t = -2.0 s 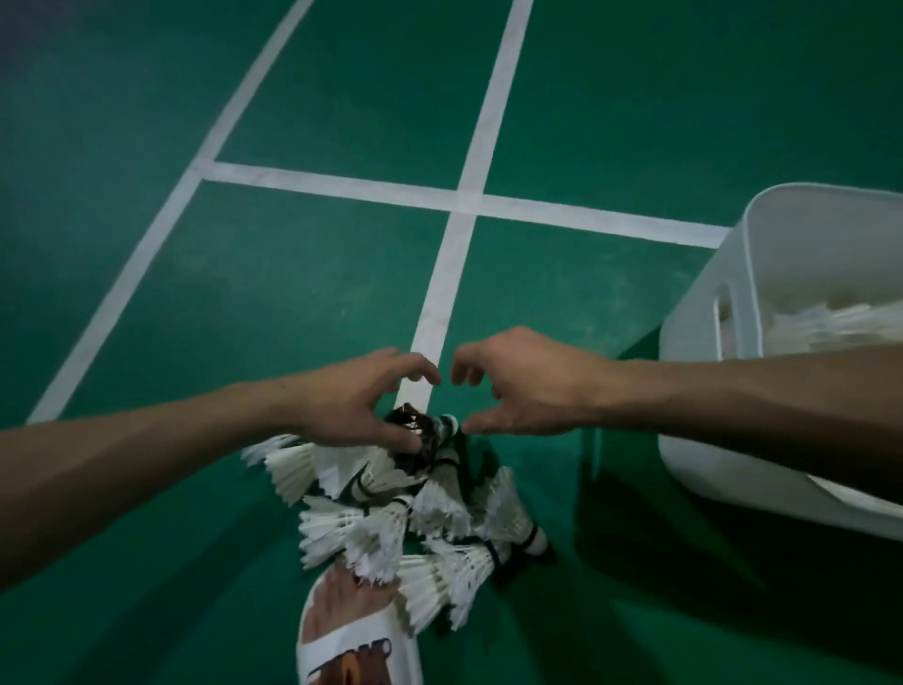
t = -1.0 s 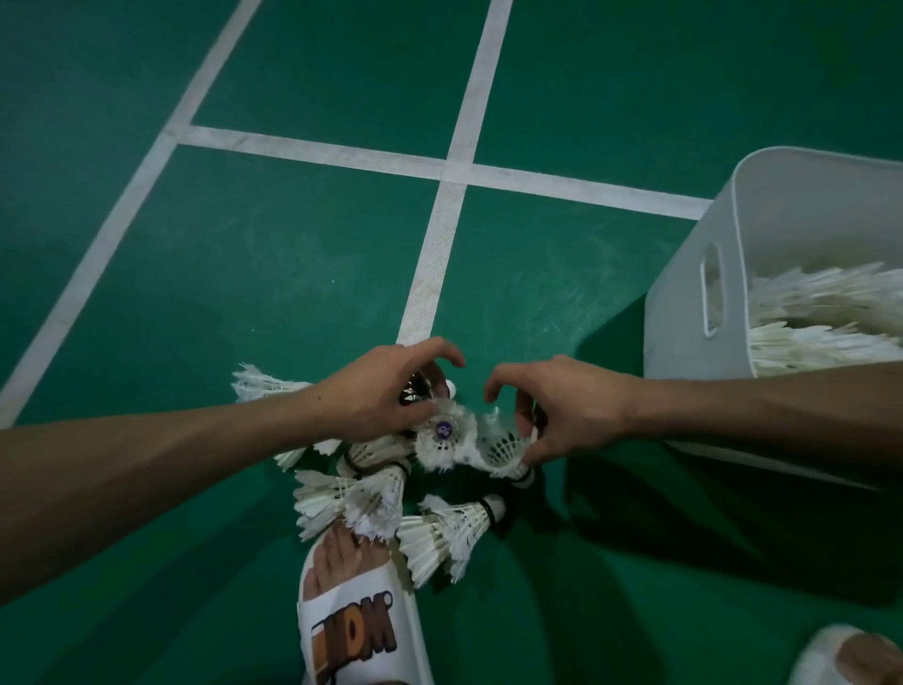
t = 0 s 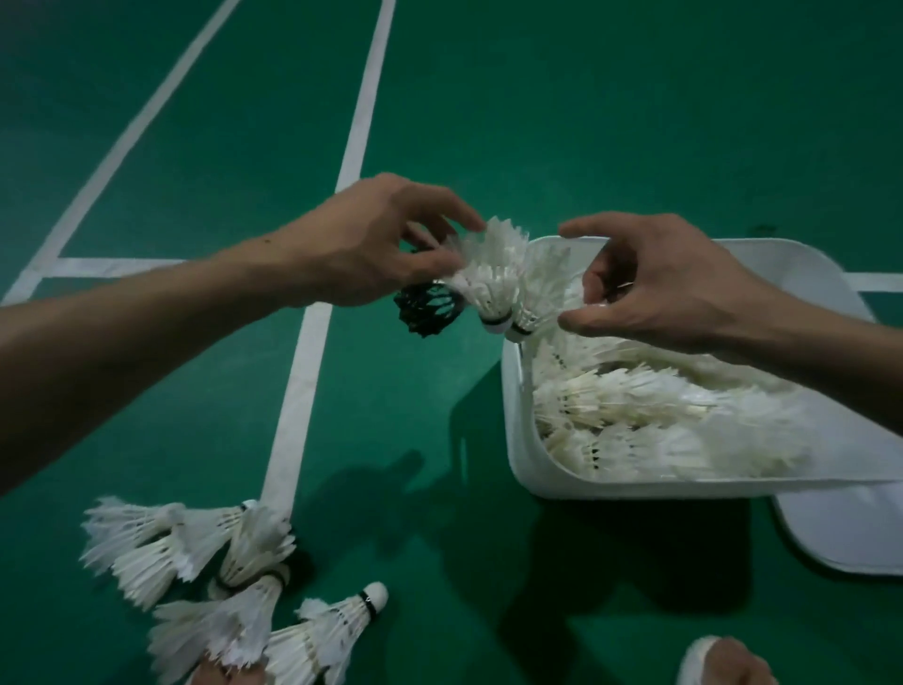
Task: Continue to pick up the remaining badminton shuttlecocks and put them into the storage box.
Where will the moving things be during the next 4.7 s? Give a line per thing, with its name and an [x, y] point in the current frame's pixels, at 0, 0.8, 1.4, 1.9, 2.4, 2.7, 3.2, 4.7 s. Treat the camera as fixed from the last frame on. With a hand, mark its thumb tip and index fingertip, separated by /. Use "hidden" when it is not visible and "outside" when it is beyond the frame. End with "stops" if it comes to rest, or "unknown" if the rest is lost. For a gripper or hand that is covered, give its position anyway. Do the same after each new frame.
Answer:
black shuttlecock: [429, 304] [728, 355] [728, 354] [726, 348] [742, 344] [753, 348] [782, 362] [736, 358]
white shuttlecock: [490, 275] [702, 370] [693, 369] [702, 356] [735, 345] [759, 349] [797, 361] [787, 431]
white shuttlecock: [543, 290] [808, 373] [779, 430] [771, 436] [751, 442] [751, 442] [751, 442] hidden
left hand: [466, 263]/[492, 228] [704, 345]/[750, 328] [683, 341]/[697, 340] [686, 335]/[694, 331] [709, 339]/[715, 324] [731, 343]/[734, 326] [731, 396]/[771, 322] [668, 404]/[710, 349]
right hand: [556, 317]/[550, 223] [810, 407]/[812, 347] [760, 466]/[738, 397] [755, 470]/[734, 415] [767, 479]/[721, 397] [824, 395]/[780, 320] [759, 393]/[761, 302] [765, 464]/[727, 391]

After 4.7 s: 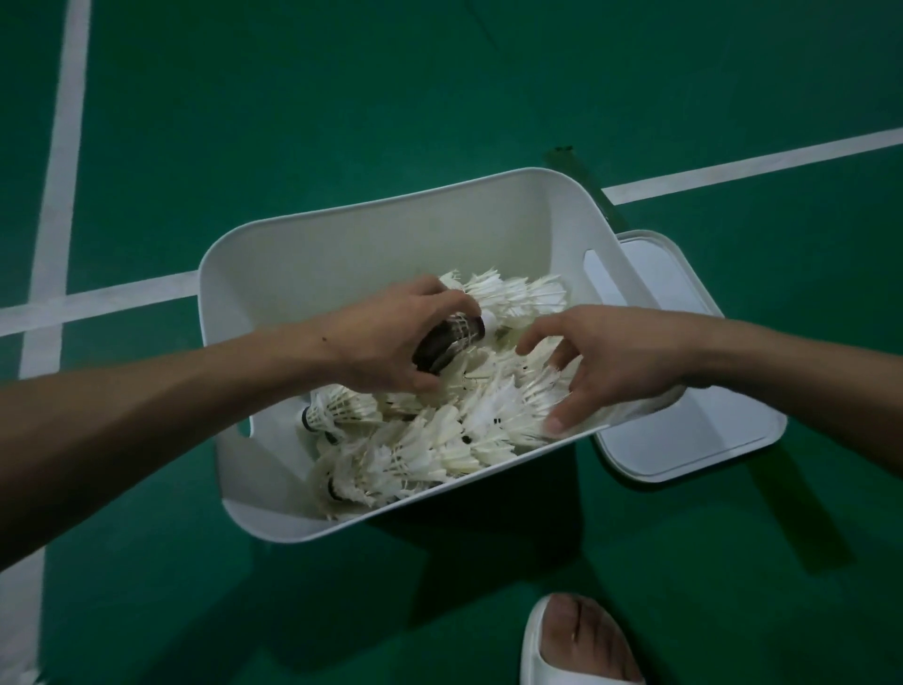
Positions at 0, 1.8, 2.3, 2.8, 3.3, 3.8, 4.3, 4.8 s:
black shuttlecock: [449, 340] [578, 310] [570, 341] [562, 369] [585, 386] [577, 382] [574, 396] [562, 407]
left hand: [452, 384]/[485, 310] [460, 443]/[530, 391] [455, 463]/[541, 386] [456, 466]/[541, 391] [387, 483]/[501, 403] [417, 468]/[510, 381] [422, 477]/[519, 392] [373, 380]/[390, 290]
right hand: [539, 432]/[509, 352] [580, 343]/[568, 285] [571, 367]/[550, 317] [572, 419]/[539, 362] [584, 416]/[533, 365] [558, 421]/[532, 365] [557, 431]/[527, 378] [418, 364]/[405, 292]

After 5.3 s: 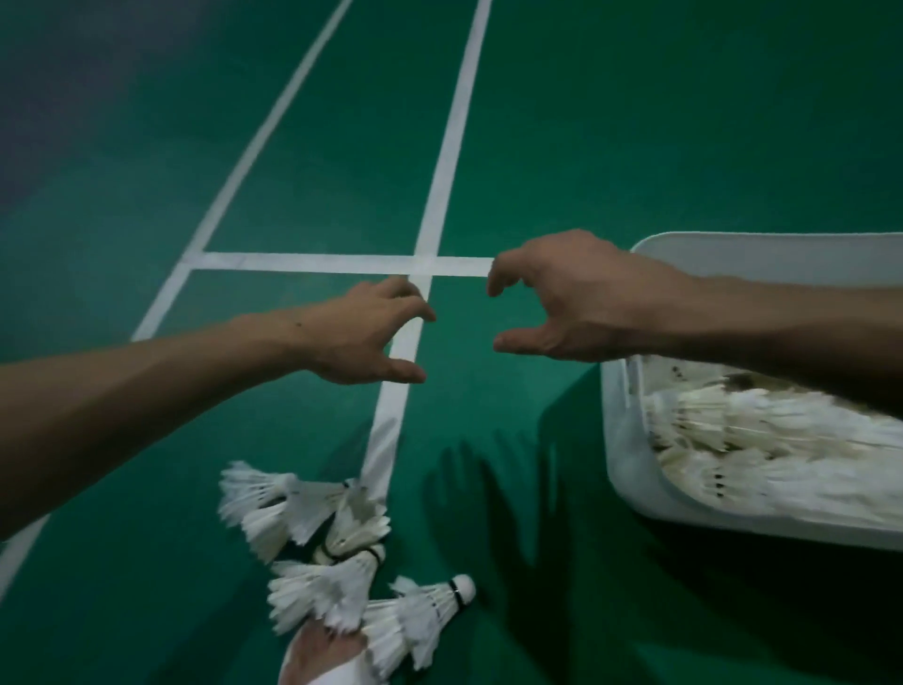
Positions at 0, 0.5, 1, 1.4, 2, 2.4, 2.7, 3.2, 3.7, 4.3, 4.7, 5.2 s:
white shuttlecock: [354, 523] [354, 523] [354, 523] [365, 515] [495, 356] [663, 225] [776, 283] [650, 364] [665, 361] stops
white shuttlecock: [313, 507] [313, 507] [313, 507] [333, 483] [421, 352] [549, 229] [669, 191] [669, 198] [694, 194] [805, 252] [805, 281] [692, 358]
white shuttlecock: [269, 530] [269, 530] [269, 530] [302, 519] [395, 392] [516, 276] [631, 244] [636, 243] [653, 242] [746, 277] [687, 265] [675, 265]
left hand: [428, 377]/[435, 314] [306, 481]/[307, 435] [310, 523]/[316, 468] [333, 497]/[341, 462] [422, 374]/[421, 333] [544, 248]/[545, 207] [665, 214]/[661, 170] [660, 217]/[656, 180] [679, 217]/[677, 176] [808, 273]/[794, 212] [695, 298]/[723, 229] [684, 253]/[695, 224]
right hand: [483, 337]/[480, 281] [383, 494]/[375, 446] [337, 542]/[323, 494] [367, 519]/[357, 498] [511, 372]/[495, 310] [685, 244]/[687, 177] [802, 302]/[796, 251] [650, 368]/[639, 336] [671, 348]/[675, 293] [751, 307]/[786, 194] [744, 325]/[760, 231] [663, 391]/[666, 324]

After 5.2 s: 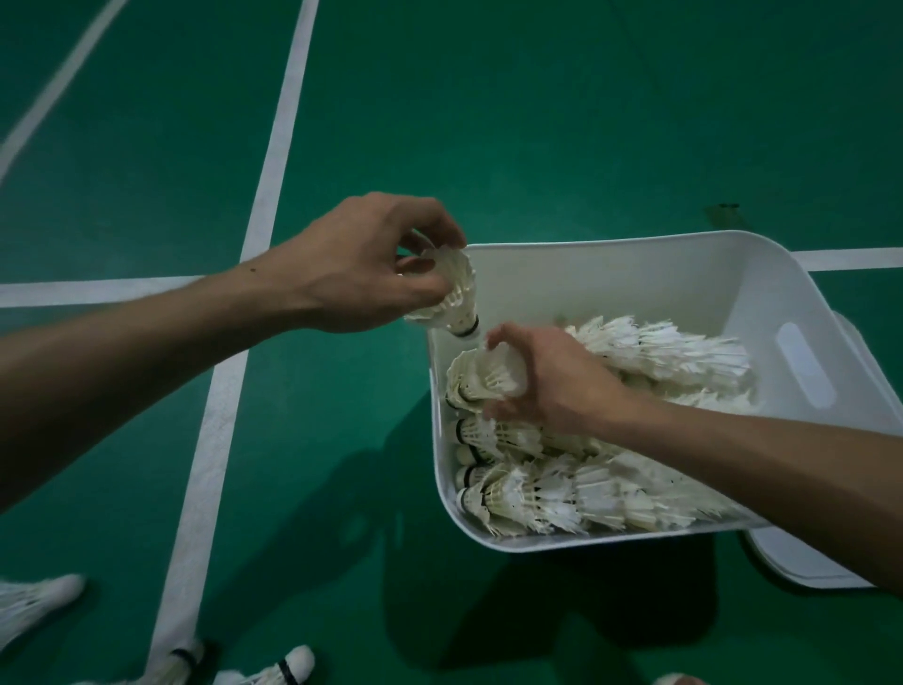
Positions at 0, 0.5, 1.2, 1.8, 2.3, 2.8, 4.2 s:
white shuttlecock: [446, 290] [471, 285] [537, 334] [498, 370] stops
white shuttlecock: [282, 671] [282, 671] [282, 671] [282, 671] [282, 671] [282, 671] [290, 581]
white shuttlecock: [172, 667] [172, 667] [172, 667] [172, 667] [172, 667] [172, 667] [212, 575]
white shuttlecock: outside outside outside outside outside outside [108, 613]
left hand: [456, 275]/[468, 242] [492, 329]/[514, 245] [509, 358]/[511, 266] [453, 402]/[471, 291] [309, 492]/[330, 371] outside/[181, 588] outside/[230, 570]
right hand: [477, 410]/[480, 337] [513, 328]/[540, 220] [530, 367]/[529, 288] [507, 403]/[506, 320] [354, 383]/[370, 296] [186, 667]/[196, 586] [241, 638]/[243, 554]

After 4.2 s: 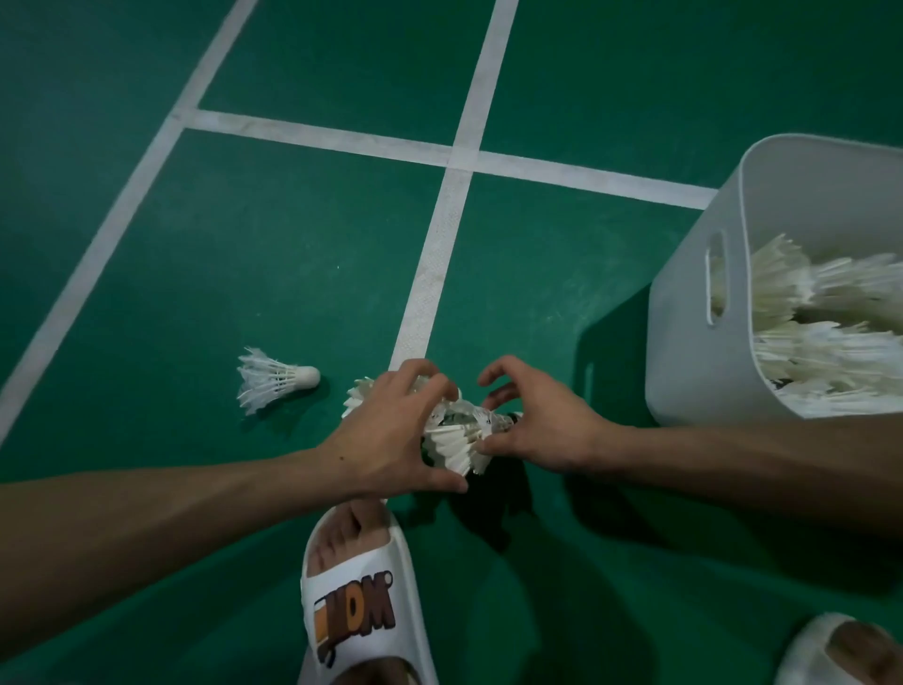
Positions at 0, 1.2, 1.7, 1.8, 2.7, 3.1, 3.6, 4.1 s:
white shuttlecock: [483, 425] [522, 387] [530, 375] [532, 377] [626, 194] [844, 121] [872, 278] [809, 266]
white shuttlecock: [451, 446] [482, 422] [505, 423] [515, 427] [553, 297] [753, 179] outside outside
white shuttlecock: [427, 398] [461, 381] [466, 381] [474, 388] [499, 263] [650, 140] [859, 78] [849, 101]
white shuttlecock: [364, 397] hidden hidden hidden [450, 315] [595, 216] [795, 166] [790, 178]
left hand: [471, 488]/[460, 394] [468, 438]/[496, 364] [478, 411]/[498, 360] [501, 428]/[502, 362] [533, 301]/[523, 242] [734, 186]/[701, 105] outside outside
right hand: [472, 447]/[476, 384] [525, 421]/[527, 353] [532, 413]/[542, 350] [530, 415]/[546, 351] [607, 247]/[655, 122] [824, 169]/outside [901, 294]/outside [855, 276]/[899, 219]

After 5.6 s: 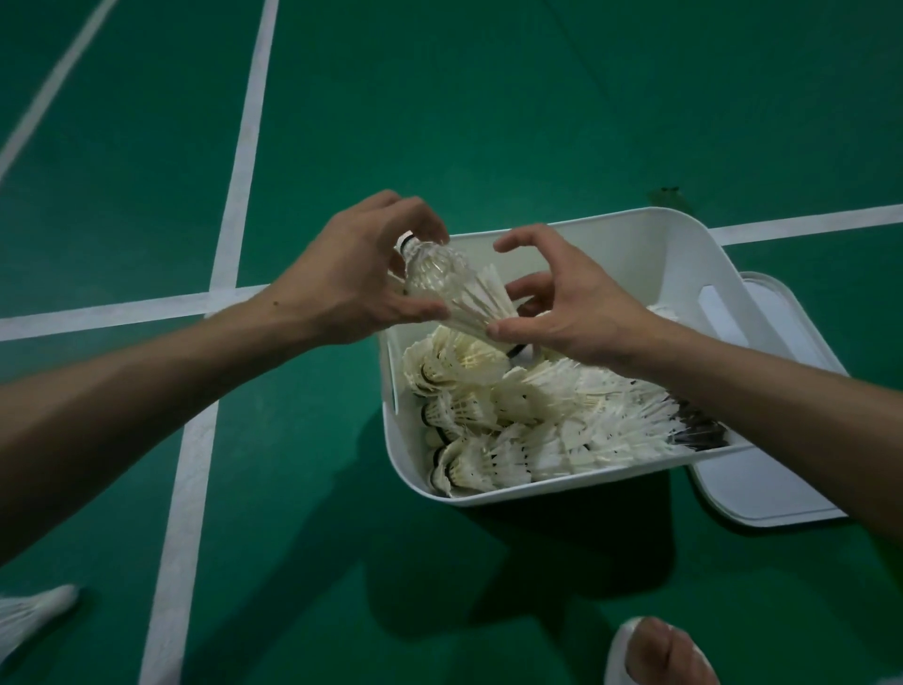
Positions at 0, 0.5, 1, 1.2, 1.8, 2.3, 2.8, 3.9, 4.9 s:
white shuttlecock: [494, 314] [505, 323] [497, 335] [488, 328] hidden hidden hidden hidden hidden
white shuttlecock: [432, 268] [436, 266] [436, 262] [447, 261] [497, 267] [519, 273] [570, 264] [520, 317] [528, 321]
white shuttlecock: hidden hidden hidden hidden [445, 287] [463, 295] [461, 293] [438, 302] [598, 252]
left hand: [451, 316]/[446, 242] [454, 310]/[443, 240] [451, 311]/[441, 237] [462, 314]/[451, 238] [505, 325]/[504, 236] [519, 337]/[515, 227] [476, 322]/[487, 244] [423, 333]/[445, 282] [518, 348]/[547, 247]
right hand: [486, 334]/[493, 249] [488, 345]/[507, 282] [497, 363]/[510, 300] [483, 358]/[499, 299] [498, 327]/[523, 191] [491, 321]/[508, 211] [538, 282]/[574, 232] [510, 335]/[523, 299] [567, 285]/[614, 177]

